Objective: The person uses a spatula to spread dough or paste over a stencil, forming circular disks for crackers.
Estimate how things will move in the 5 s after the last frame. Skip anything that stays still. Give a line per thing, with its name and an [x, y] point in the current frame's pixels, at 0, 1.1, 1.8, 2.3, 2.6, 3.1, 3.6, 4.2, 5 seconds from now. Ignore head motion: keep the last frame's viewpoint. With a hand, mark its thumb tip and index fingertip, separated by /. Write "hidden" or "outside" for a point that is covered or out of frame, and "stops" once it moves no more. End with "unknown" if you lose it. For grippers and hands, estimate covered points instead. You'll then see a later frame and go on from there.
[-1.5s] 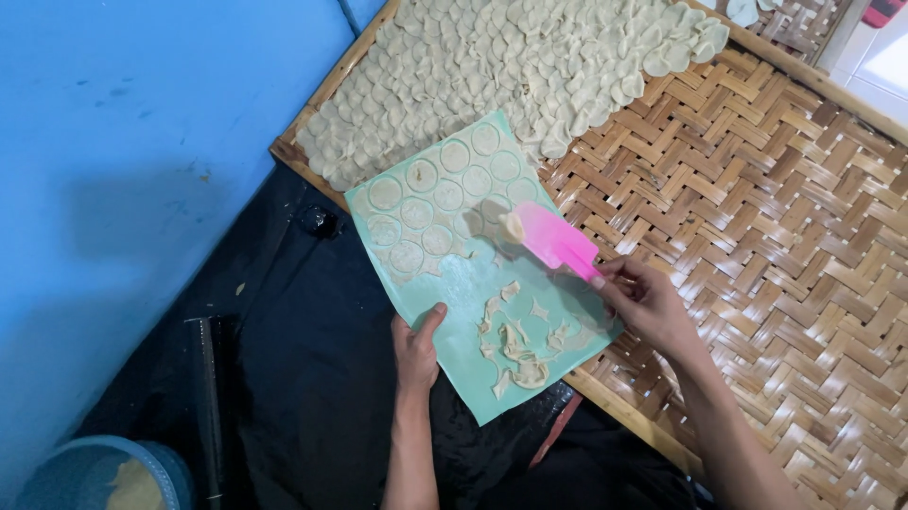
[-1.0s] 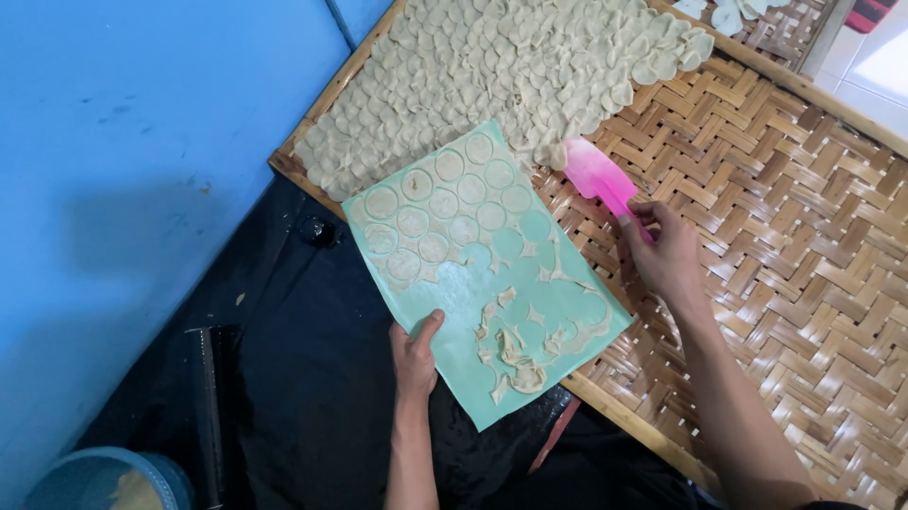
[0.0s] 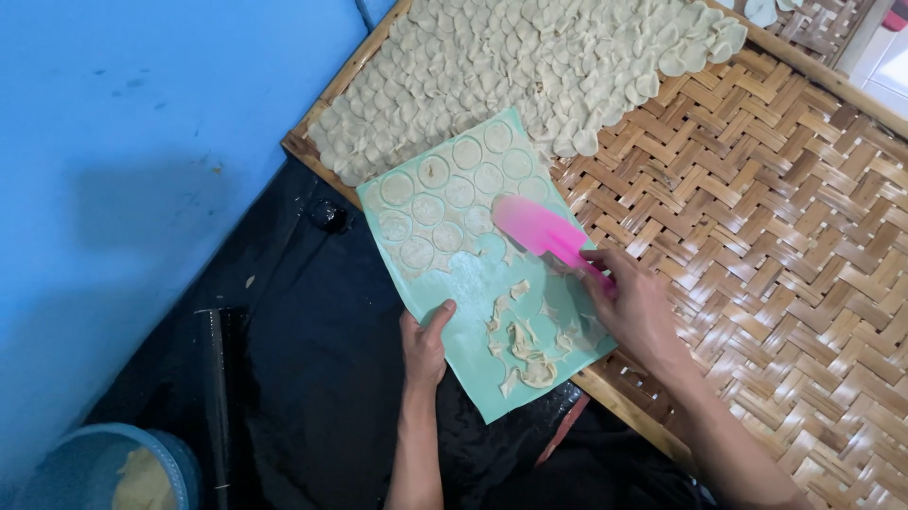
pink plastic spatula: [542, 231] [535, 222] [643, 155] [651, 154] [567, 219] [569, 217] [552, 223] [576, 206] [656, 154]
round dough disc: [505, 208] [495, 206] [602, 130] [602, 130] hidden hidden hidden hidden hidden
round dough disc: [533, 191] [533, 191] [533, 191] [533, 191] [533, 191] [533, 191] [519, 203] [543, 176] [612, 129]
right hand: [585, 274]/[587, 257] [575, 268]/[572, 261] [657, 204]/[670, 191] [668, 212]/[682, 198] [604, 266]/[608, 247] [604, 265]/[609, 249] [590, 269]/[591, 255] [609, 259]/[604, 253] [671, 205]/[680, 195]

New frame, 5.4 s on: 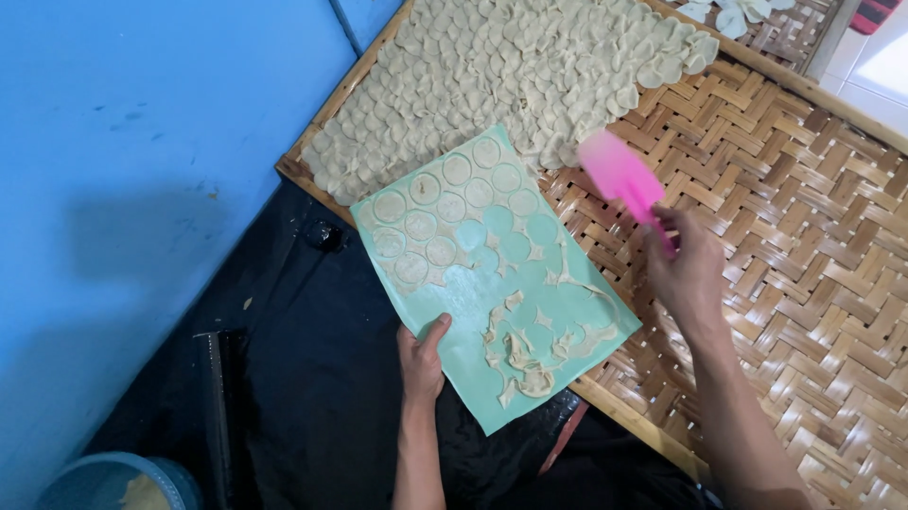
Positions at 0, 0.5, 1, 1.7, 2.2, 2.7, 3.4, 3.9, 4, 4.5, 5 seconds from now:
pink plastic spatula: [623, 173] [577, 216] [563, 216] [619, 183] [641, 149] [666, 145] [560, 196] [559, 192] [551, 192] [548, 194] [562, 192]
round dough disc: [524, 203] [524, 203] [524, 200] [577, 159] [602, 127] [606, 127] hidden hidden hidden hidden hidden
right hand: [649, 232]/[656, 215] [611, 258]/[616, 243] [597, 258]/[602, 245] [644, 238]/[645, 227] [661, 199]/[663, 194] [685, 203]/[695, 185] [588, 237]/[596, 222] [589, 235]/[595, 218] [585, 236]/[586, 221] [585, 243]/[581, 236] [601, 242]/[593, 234]

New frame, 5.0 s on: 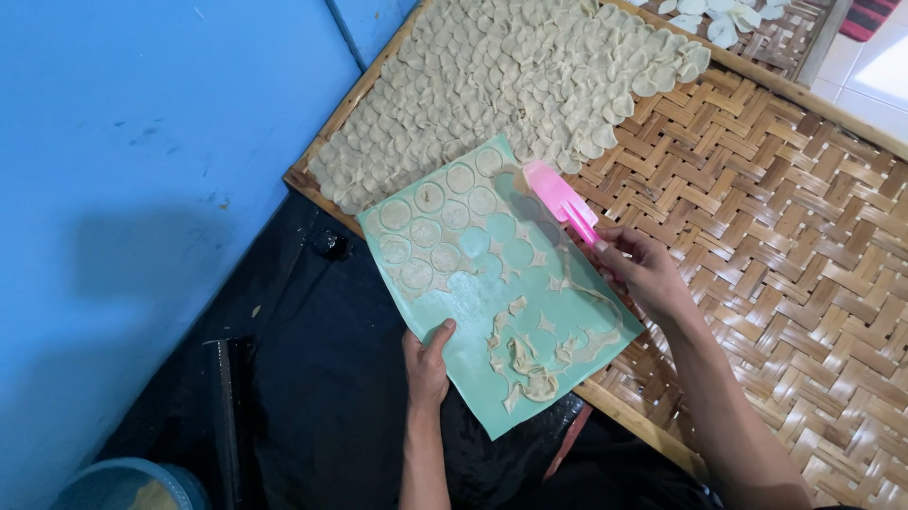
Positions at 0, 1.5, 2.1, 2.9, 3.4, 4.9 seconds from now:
pink plastic spatula: [560, 198] [682, 147] [536, 207] [522, 215] [580, 185] [565, 197]
round dough disc: [481, 201] [481, 201] [481, 201] [481, 200] [544, 161] [634, 114]
right hand: [600, 247]/[592, 239] [695, 198]/[707, 191] [575, 250]/[579, 235] [564, 260]/[556, 255] [615, 233]/[605, 226] [597, 243]/[601, 226]

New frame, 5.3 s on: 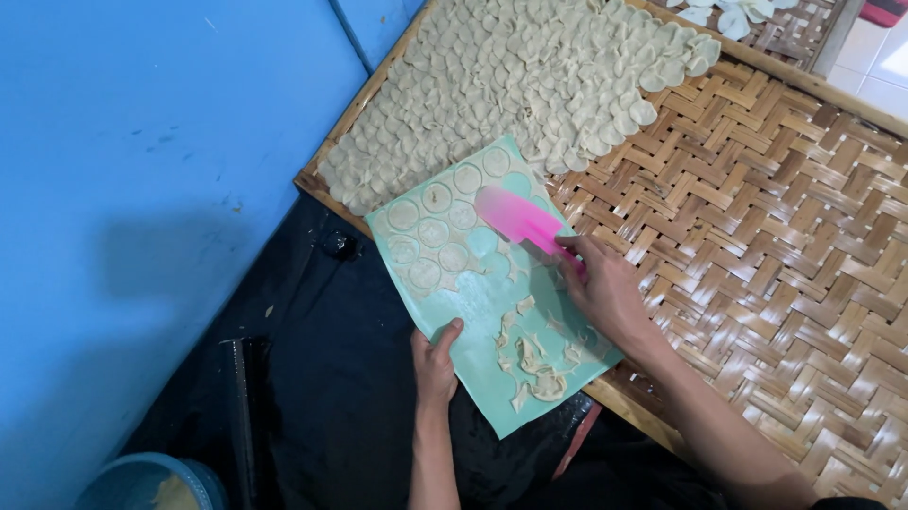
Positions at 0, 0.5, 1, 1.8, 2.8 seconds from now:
pink plastic spatula: [519, 220] [512, 227] [504, 230] [653, 142] [699, 117]
round dough disc: [463, 215] [463, 215] [460, 214] [614, 122] hidden
right hand: [562, 261]/[560, 243] [552, 263]/[552, 249] [547, 270]/[541, 262] [672, 194]/[677, 186] [715, 169]/[729, 154]

